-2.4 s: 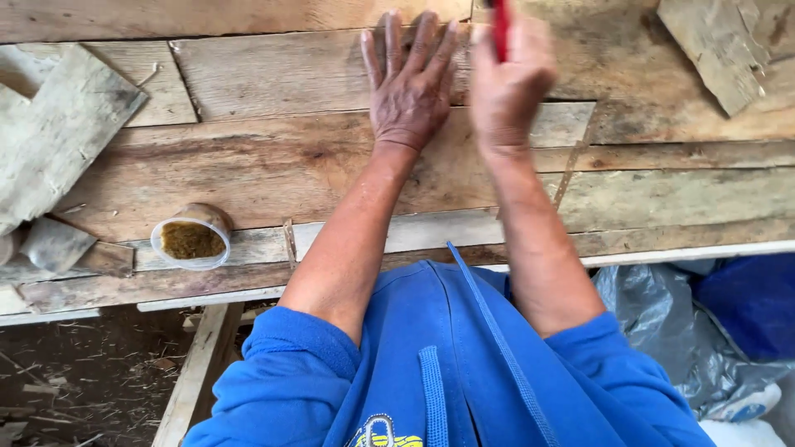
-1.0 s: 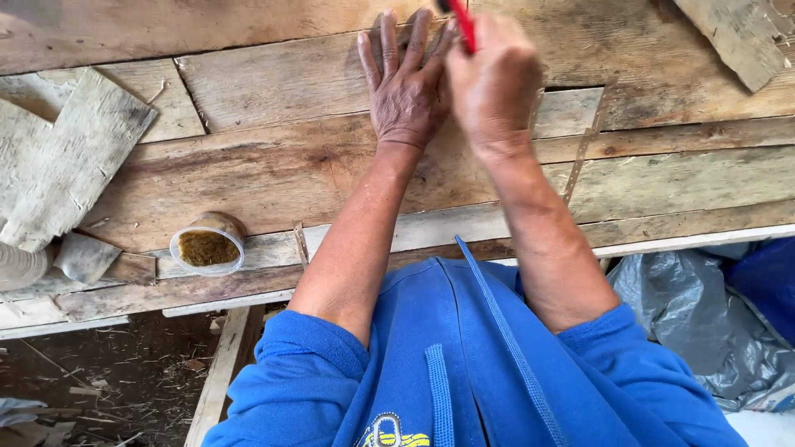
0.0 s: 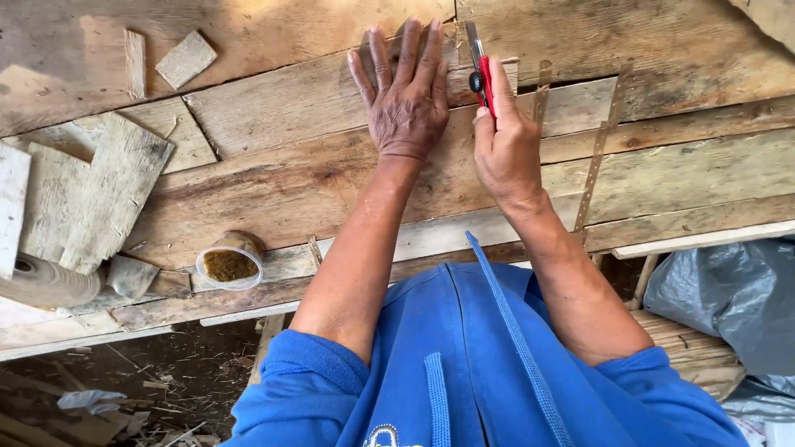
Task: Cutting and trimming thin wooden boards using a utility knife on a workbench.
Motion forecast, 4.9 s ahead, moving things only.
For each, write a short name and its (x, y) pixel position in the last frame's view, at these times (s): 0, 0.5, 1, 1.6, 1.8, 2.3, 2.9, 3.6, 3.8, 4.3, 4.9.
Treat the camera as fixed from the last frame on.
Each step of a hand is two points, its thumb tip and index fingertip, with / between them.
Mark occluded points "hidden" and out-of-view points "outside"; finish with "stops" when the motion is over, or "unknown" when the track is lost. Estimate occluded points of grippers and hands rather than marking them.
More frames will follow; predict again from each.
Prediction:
red utility knife: (482, 77) (474, 75) (500, 74) (487, 73) (484, 77) (478, 92) (500, 66) (479, 79) (479, 76) (481, 95) (484, 81)
left hand: (444, 66)/(436, 27) (445, 64)/(438, 28) (440, 65)/(425, 24) (430, 69)/(417, 39) (426, 73)/(414, 44) (424, 79)/(419, 53) (445, 64)/(434, 26) (456, 64)/(449, 30) stops
right hand: (489, 110)/(501, 62) (480, 109)/(492, 58) (498, 105)/(518, 55) (493, 105)/(501, 65) (492, 107)/(501, 68) (485, 115)/(495, 80) (502, 98)/(515, 54) (489, 116)/(494, 63) (491, 120)/(495, 66) (488, 135)/(493, 85) (499, 115)/(492, 63)

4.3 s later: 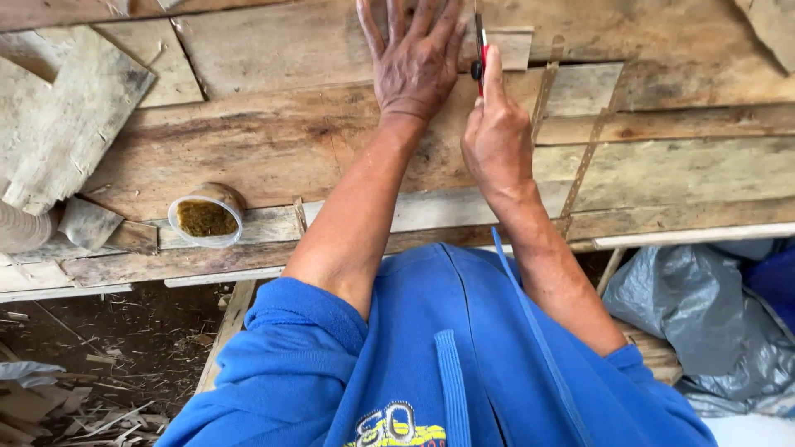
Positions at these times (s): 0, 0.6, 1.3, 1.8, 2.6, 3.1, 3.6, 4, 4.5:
red utility knife: (481, 60) (486, 42) (485, 36) (481, 59) (482, 68) (482, 73) (485, 37) (477, 73) (554, 46)
left hand: (460, 27)/outside (461, 31)/outside (459, 31)/outside (461, 32)/(455, 17) (463, 30)/outside (460, 31)/outside (461, 31)/outside (461, 30)/outside (460, 29)/outside
right hand: (483, 105)/(495, 49) (497, 83)/(498, 23) (493, 76)/(493, 17) (488, 101)/(496, 42) (494, 101)/(493, 44) (493, 112)/(494, 55) (493, 79)/(495, 19) (480, 106)/(490, 51) (535, 76)/(548, 48)

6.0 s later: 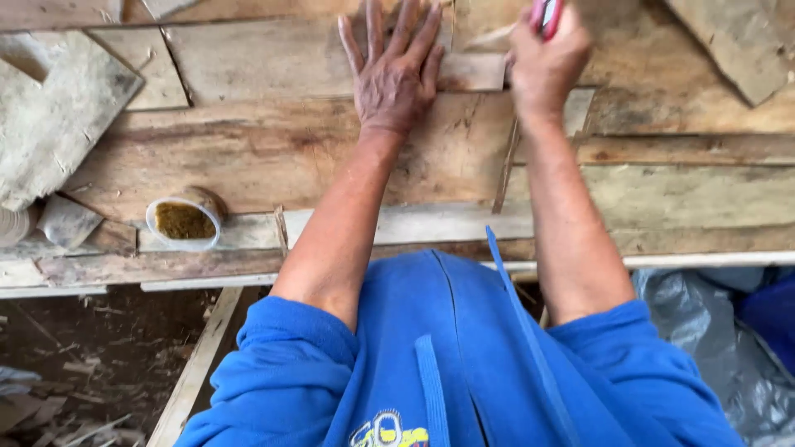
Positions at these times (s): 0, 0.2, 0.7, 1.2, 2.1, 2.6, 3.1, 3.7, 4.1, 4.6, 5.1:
red utility knife: (547, 15) (651, 4) (653, 209) (519, 53) (491, 50) (521, 52) (545, 49) (615, 6) (511, 55) (527, 103) (514, 102)
small thin wood sliver: (492, 37) (575, 20) hidden hidden hidden hidden hidden hidden hidden (592, 252) (592, 252)
left hand: (439, 42)/(436, 2) (441, 41)/outside (447, 50)/(431, 4) (446, 49)/(431, 1) (443, 47)/(423, 44) (441, 50)/(422, 44) (442, 52)/(426, 29) (447, 46)/(433, 13) (459, 57)/outside (494, 59)/outside (503, 59)/outside
right hand: (529, 12)/(531, 21) (609, 13)/(613, 8) (641, 227)/(637, 217) (553, 62)/(522, 33) (535, 48)/(490, 40) (566, 41)/(520, 38) (589, 40)/(543, 35) (618, 31)/outside (508, 79)/(518, 52) (526, 134)/(550, 93) (514, 132)/(532, 92)

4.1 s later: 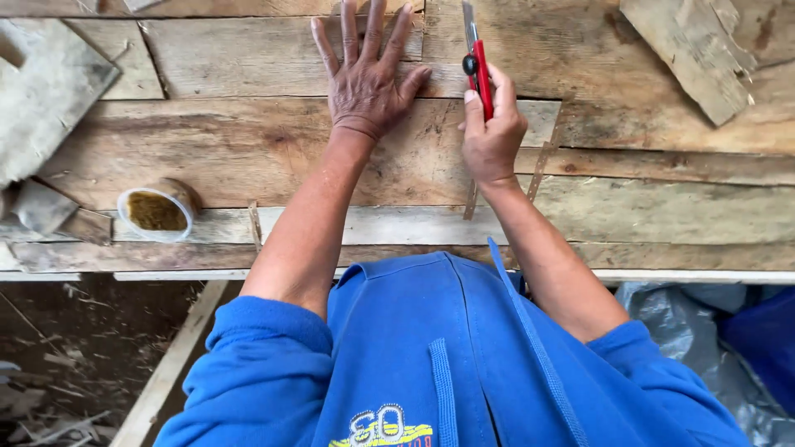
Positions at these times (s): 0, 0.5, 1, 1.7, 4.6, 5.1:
red utility knife: (477, 67) (493, 115) (481, 112) (524, 109) (479, 112) (472, 126)
left hand: (431, 67)/(409, 10) (465, 70)/(455, 10) (472, 71)/(455, 12) (471, 68)/(454, 10) unknown
right hand: (475, 90)/(484, 65) (492, 144)/(514, 106) (481, 142)/(497, 104) (515, 135)/(538, 102) (479, 141)/(494, 101) (467, 159)/(489, 128)

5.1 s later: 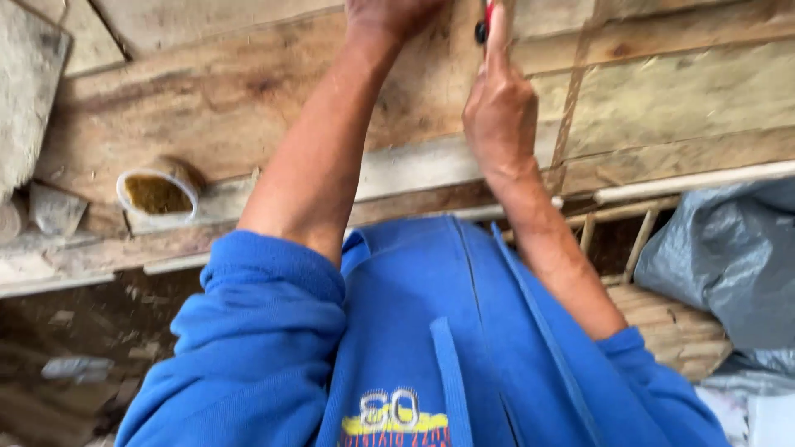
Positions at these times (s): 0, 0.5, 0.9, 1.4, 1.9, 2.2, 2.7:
red utility knife: (486, 22) outside outside outside outside outside outside
right hand: (485, 70)/(508, 17) (511, 40)/outside (534, 4)/outside outside outside outside outside

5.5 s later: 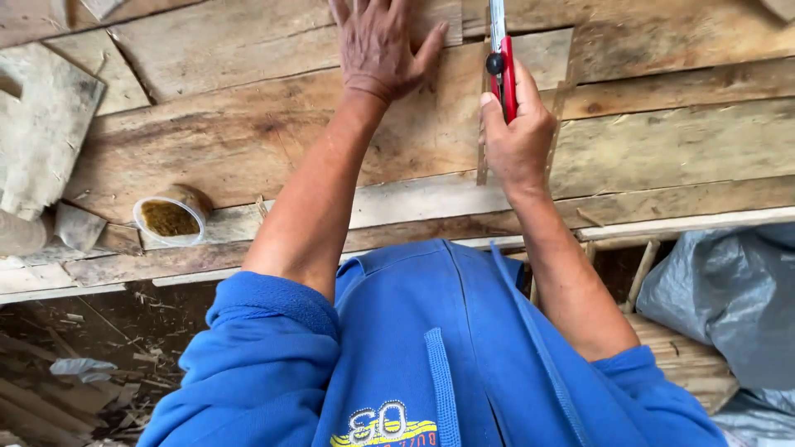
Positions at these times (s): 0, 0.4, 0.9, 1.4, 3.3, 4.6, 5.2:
red utility knife: (502, 67) (486, 22) (508, 0) (498, 29) outside outside outside
long notched wooden board: (283, 40) (287, 42) (291, 39) (288, 32) outside outside outside
right hand: (495, 95)/(512, 61) (476, 58)/(484, 40) (475, 36)/(494, 23) (468, 62)/(489, 51) outside outside outside

